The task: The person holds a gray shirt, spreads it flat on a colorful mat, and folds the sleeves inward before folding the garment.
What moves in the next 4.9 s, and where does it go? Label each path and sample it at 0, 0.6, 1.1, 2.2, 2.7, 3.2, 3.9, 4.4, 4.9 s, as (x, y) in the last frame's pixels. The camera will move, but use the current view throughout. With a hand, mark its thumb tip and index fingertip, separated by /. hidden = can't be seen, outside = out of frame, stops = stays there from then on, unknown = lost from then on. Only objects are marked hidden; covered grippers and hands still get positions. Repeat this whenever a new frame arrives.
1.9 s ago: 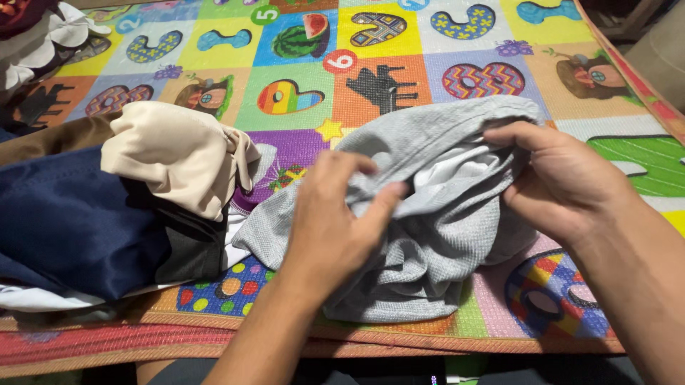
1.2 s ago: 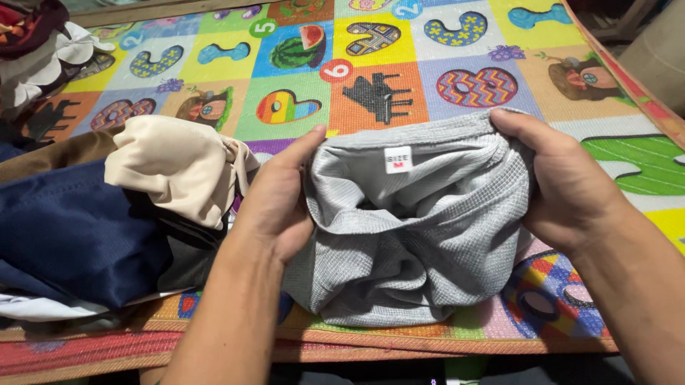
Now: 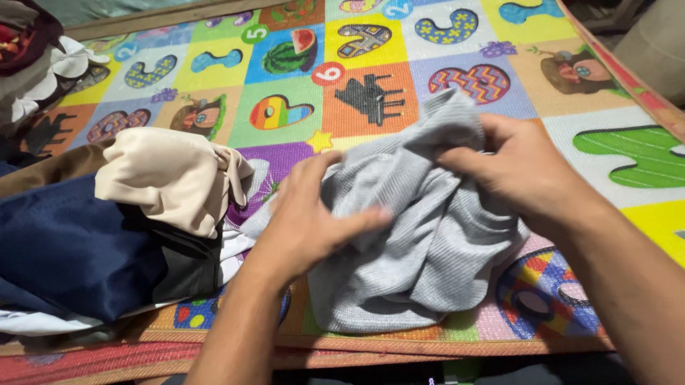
gray knit T-shirt: (409, 222) (405, 228) (422, 231) (369, 221) (379, 197) (386, 162) (365, 152) (335, 121) (346, 173)
left hand: (382, 214)/(335, 149) (373, 123)/(382, 123) (313, 188)/(343, 193) (255, 198)/(303, 184) (194, 124)/(232, 117) (149, 55)/(177, 53) (108, 19)/(121, 26) outside (102, 45)/(129, 45)
right hand: (442, 165)/(434, 152) (397, 180)/(408, 100) (486, 151)/(469, 161) (454, 177)/(452, 153) (453, 128)/(470, 127) (509, 65)/(519, 60) (490, 94)/(508, 81) (597, 27)/(592, 23) (562, 120)/(556, 85)

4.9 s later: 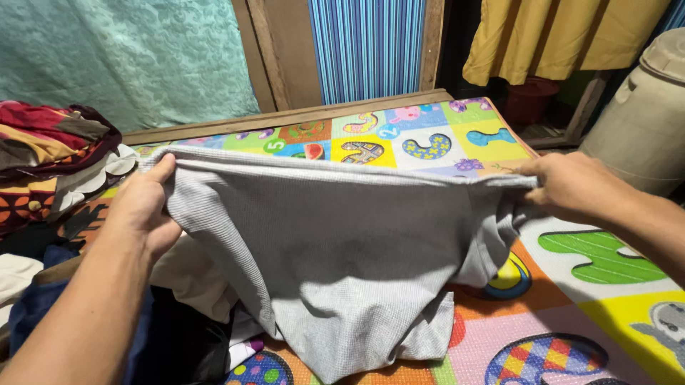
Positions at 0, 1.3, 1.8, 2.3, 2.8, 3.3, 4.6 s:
gray knit T-shirt: (348, 251) (320, 258) (335, 260) (341, 249) (373, 233) (381, 255) (383, 215)
left hand: (169, 155)/(188, 154) (188, 167)/(200, 166) (152, 156)/(159, 156) (173, 151)/(174, 140) (247, 210)/(184, 116) (230, 211)/(230, 199) (203, 173)/(216, 158)
right hand: (525, 208)/(515, 181) (400, 301)/(406, 244) (452, 236)/(442, 230) (465, 179)/(463, 179) (501, 165)/(487, 144) (495, 174)/(483, 167) (540, 148)/(531, 126)

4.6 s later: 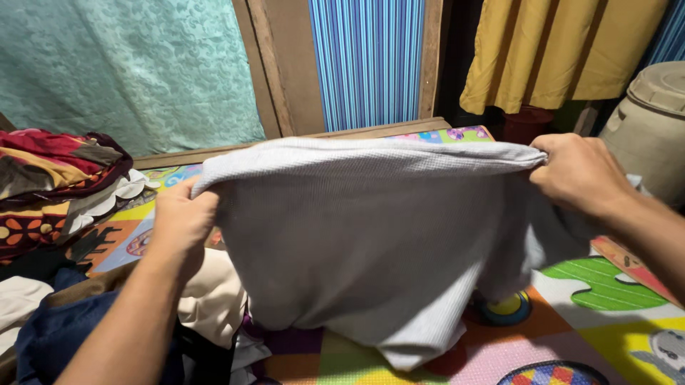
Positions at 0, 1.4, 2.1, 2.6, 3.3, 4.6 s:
gray knit T-shirt: (385, 241) (393, 236) (407, 332) (404, 358) (399, 314) (403, 285)
cream garment: (212, 294) (212, 294) (212, 294) (212, 294) (212, 294) (245, 244)
left hand: (215, 198)/(228, 184) (168, 170)/(158, 163) (296, 320)/(274, 341) (264, 298)/(243, 318) (293, 264)/(262, 236) (311, 256)/(286, 236)
right hand: (537, 178)/(528, 157) (511, 189)/(494, 188) (456, 299)/(457, 271) (492, 272)/(493, 273) (476, 205)/(481, 200) (427, 254)/(443, 228)

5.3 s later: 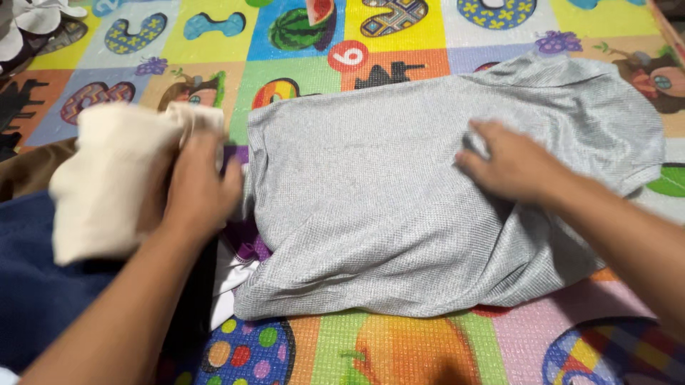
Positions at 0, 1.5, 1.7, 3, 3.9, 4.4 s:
gray knit T-shirt: (428, 187) (435, 180) (427, 167) (423, 181) (427, 210) (432, 206)
cream garment: (128, 176) (186, 189) stops
left hand: (233, 165)/(221, 144) (311, 183)/(286, 149) (300, 158)/(275, 127) (285, 204)/(286, 206) (289, 251)/(297, 249) (248, 231)/(257, 211)
right hand: (460, 159)/(477, 123) (473, 183)/(484, 150) (462, 158)/(472, 122) (481, 255)/(483, 220) (506, 262)/(505, 230) (582, 227)/(610, 234)

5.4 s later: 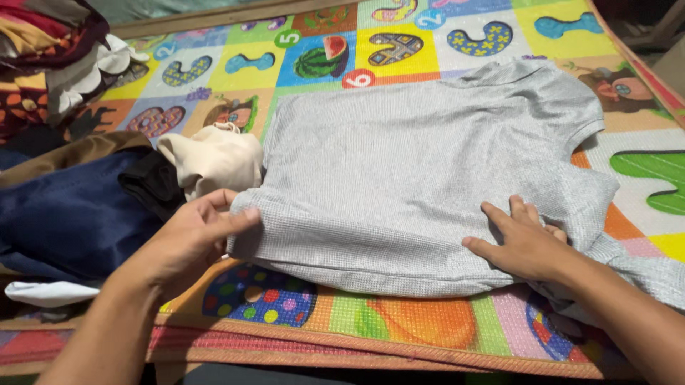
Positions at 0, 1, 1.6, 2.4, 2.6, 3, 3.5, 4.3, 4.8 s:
cream garment: (214, 160) (214, 160) (214, 160) (187, 160) (189, 162) (203, 156) stops
left hand: (257, 212)/(262, 213) (247, 260)/(225, 274) (290, 180)/(286, 174) (224, 197)/(217, 175) (233, 198)/(227, 183) (276, 216)/(248, 208) (231, 208)/(228, 210) (251, 206)/(239, 211) (259, 226)/(242, 210)
right hand: (467, 245)/(484, 206) (466, 246)/(481, 205) (468, 245)/(483, 204) (473, 241)/(487, 200) (473, 243)/(486, 202) (470, 242)/(485, 203) (471, 242)/(485, 204) (573, 167)/(580, 159) (575, 200)/(578, 200)

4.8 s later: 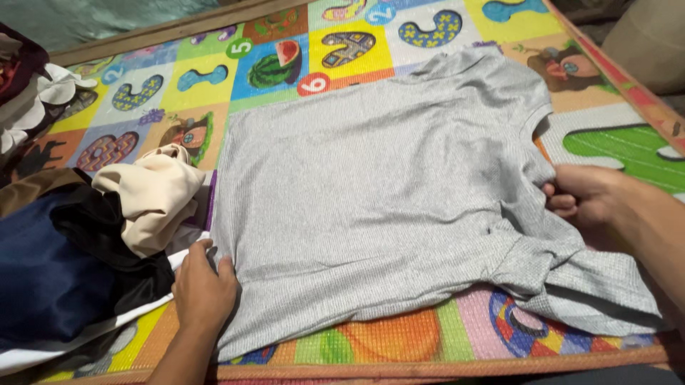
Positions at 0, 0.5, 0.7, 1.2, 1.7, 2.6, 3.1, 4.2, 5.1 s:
gray knit T-shirt: (385, 203) (396, 206) (397, 207) (393, 205) (400, 202) (394, 175) (385, 157) (385, 181) (380, 189)
left hand: (226, 258)/(207, 243) (225, 259)/(223, 245) (225, 261)/(222, 246) (223, 261)/(220, 247) (239, 229)/(231, 216) (266, 188)/(240, 167) (256, 212)/(229, 193) (251, 284)/(248, 279) (451, 248)/(452, 248)
right hand: (544, 189)/(546, 189) (605, 156)/(594, 163) (610, 186)/(628, 161) (584, 173)/(572, 165) (533, 147)/(538, 125) (458, 152)/(480, 120) (441, 172)/(465, 130) (556, 224)/(541, 199) (503, 175)/(508, 184)

